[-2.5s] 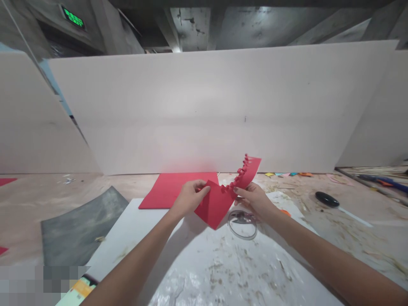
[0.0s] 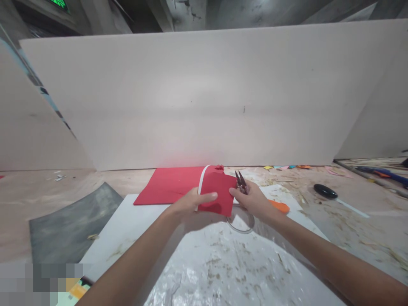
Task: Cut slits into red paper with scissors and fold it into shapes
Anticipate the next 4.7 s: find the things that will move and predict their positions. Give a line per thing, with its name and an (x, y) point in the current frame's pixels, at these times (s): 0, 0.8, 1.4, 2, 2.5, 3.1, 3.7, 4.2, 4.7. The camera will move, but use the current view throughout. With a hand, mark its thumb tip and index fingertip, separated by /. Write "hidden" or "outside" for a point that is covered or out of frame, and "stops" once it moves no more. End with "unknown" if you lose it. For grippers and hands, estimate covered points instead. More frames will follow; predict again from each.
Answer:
red paper strip with fringed edge: (215, 187) (213, 189) (215, 200) (216, 200) (215, 200) (216, 201) (218, 206) (220, 207) (222, 209)
small scissors: (242, 184) (238, 197) (237, 199) (236, 198) (235, 199) stops
left hand: (217, 188)/(222, 192) (212, 202)/(209, 211) (214, 204)/(207, 215) (214, 205)/(208, 217) (214, 204)/(207, 218) (214, 206)/(207, 219) (218, 210)/(210, 222) (220, 213)/(212, 223) (222, 216)/(214, 224)
right hand: (226, 190)/(232, 191) (240, 197)/(241, 213) (238, 197)/(245, 211) (236, 197)/(245, 209) (235, 198)/(245, 209) (235, 199)/(245, 210) (233, 199)/(246, 210) (233, 200)/(246, 210) (232, 201)/(241, 215)

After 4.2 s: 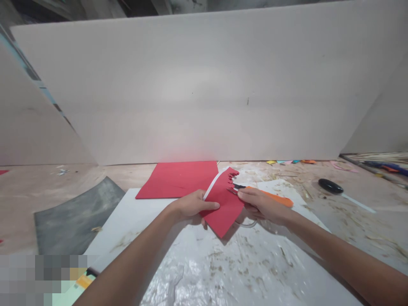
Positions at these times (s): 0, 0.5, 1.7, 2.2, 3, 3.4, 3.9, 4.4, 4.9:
red paper strip with fringed edge: (222, 201) (225, 203) (222, 190) (229, 184) (230, 201) (225, 202) (229, 205) (220, 210) (222, 214)
small scissors: (237, 193) (235, 194) (252, 198) (250, 208) hidden hidden hidden hidden hidden
left hand: (223, 206)/(214, 217) (225, 210)/(217, 218) (220, 191)/(218, 206) (222, 174)/(227, 177) (218, 185)/(218, 174) (226, 199)/(230, 183) (226, 193)/(226, 178) (224, 195)/(221, 176) (226, 197)/(229, 180)
right hand: (236, 193)/(250, 204) (235, 194)/(244, 208) (250, 204)/(250, 205) (241, 185)/(240, 189) (251, 189)/(246, 192) (249, 190)/(241, 192) (248, 190)/(240, 187) (223, 189)/(222, 193) (226, 194)/(226, 197)

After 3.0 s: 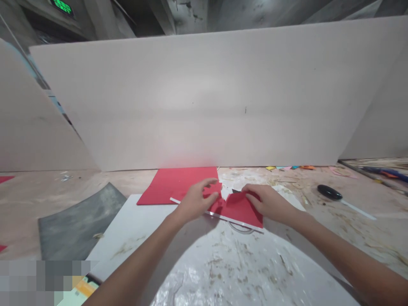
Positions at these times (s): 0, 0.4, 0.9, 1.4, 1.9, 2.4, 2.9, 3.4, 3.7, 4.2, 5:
red paper strip with fringed edge: (228, 208) (224, 210) (228, 212) (219, 217) (221, 221) stops
left hand: (217, 193)/(217, 181) (224, 206)/(228, 191) (224, 201)/(225, 186) (222, 203)/(220, 183) (225, 204)/(227, 188) (224, 201)/(232, 199) (225, 202)/(231, 201) (226, 204)/(229, 204) (226, 205)/(229, 204) (225, 204)/(228, 205) (225, 202)/(228, 210)
right hand: (249, 196)/(244, 199) (247, 197)/(240, 200) (246, 197)/(239, 194) (222, 196)/(221, 200) (225, 201)/(224, 204) (229, 203)/(227, 204) stops

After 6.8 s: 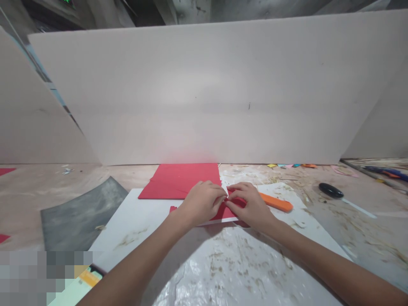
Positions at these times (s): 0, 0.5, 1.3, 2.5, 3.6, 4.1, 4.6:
red paper strip with fringed edge: (222, 212) (221, 212) (223, 211) (212, 211) (226, 198) (234, 189) (226, 201)
left hand: (224, 197)/(226, 205) (225, 198)/(226, 199) (228, 200)/(232, 200) (212, 171)/(215, 181) (227, 200)/(227, 181) (229, 191)/(222, 180) (219, 204)/(217, 202)
right hand: (228, 201)/(228, 203) (227, 200)/(228, 203) (228, 201)/(228, 204) (227, 201)/(229, 203) (239, 184)/(239, 186) (243, 173)/(243, 177) (252, 207)/(250, 203)

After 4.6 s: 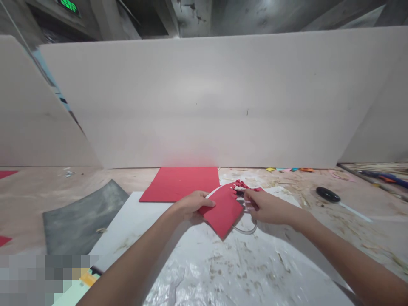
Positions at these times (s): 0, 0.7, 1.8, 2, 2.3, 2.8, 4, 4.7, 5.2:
red paper strip with fringed edge: (224, 205) (215, 186) (218, 195) (218, 195) (218, 194) (220, 197) (227, 207) (218, 189) (228, 204)
small scissors: (247, 207) (242, 191) (241, 193) (240, 193) (240, 192) (240, 193) (234, 195) (245, 202) (240, 202)
left hand: (218, 207)/(215, 206) (212, 185)/(214, 188) (216, 192)/(217, 198) (216, 192)/(216, 198) (215, 192)/(217, 198) (216, 194)/(217, 202) (224, 205)/(226, 210) (217, 188)/(217, 185) (215, 179)/(213, 185)
right hand: (250, 211)/(248, 207) (242, 186)/(236, 195) (239, 191)/(239, 204) (239, 190)/(239, 203) (239, 190)/(241, 205) (238, 190)/(247, 205) (235, 194)/(246, 210) (243, 209)/(241, 203) (237, 196)/(230, 195)

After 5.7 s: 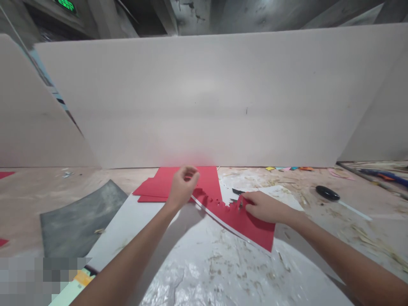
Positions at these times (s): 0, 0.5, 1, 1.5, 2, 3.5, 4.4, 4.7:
red paper strip with fringed edge: (229, 216) (224, 223) (224, 222) (221, 221) (220, 222) (215, 225) stops
left hand: (201, 177)/(196, 175) (229, 212)/(220, 217) (227, 202)/(230, 205) (227, 198)/(231, 195) (231, 200)/(231, 203) (226, 204)/(231, 206) (225, 201)/(228, 208) (225, 202)/(229, 209)
right hand: (249, 208)/(246, 211) (242, 203)/(237, 206) (241, 201)/(233, 203) (229, 202)/(228, 203) (230, 204)/(226, 205) stops

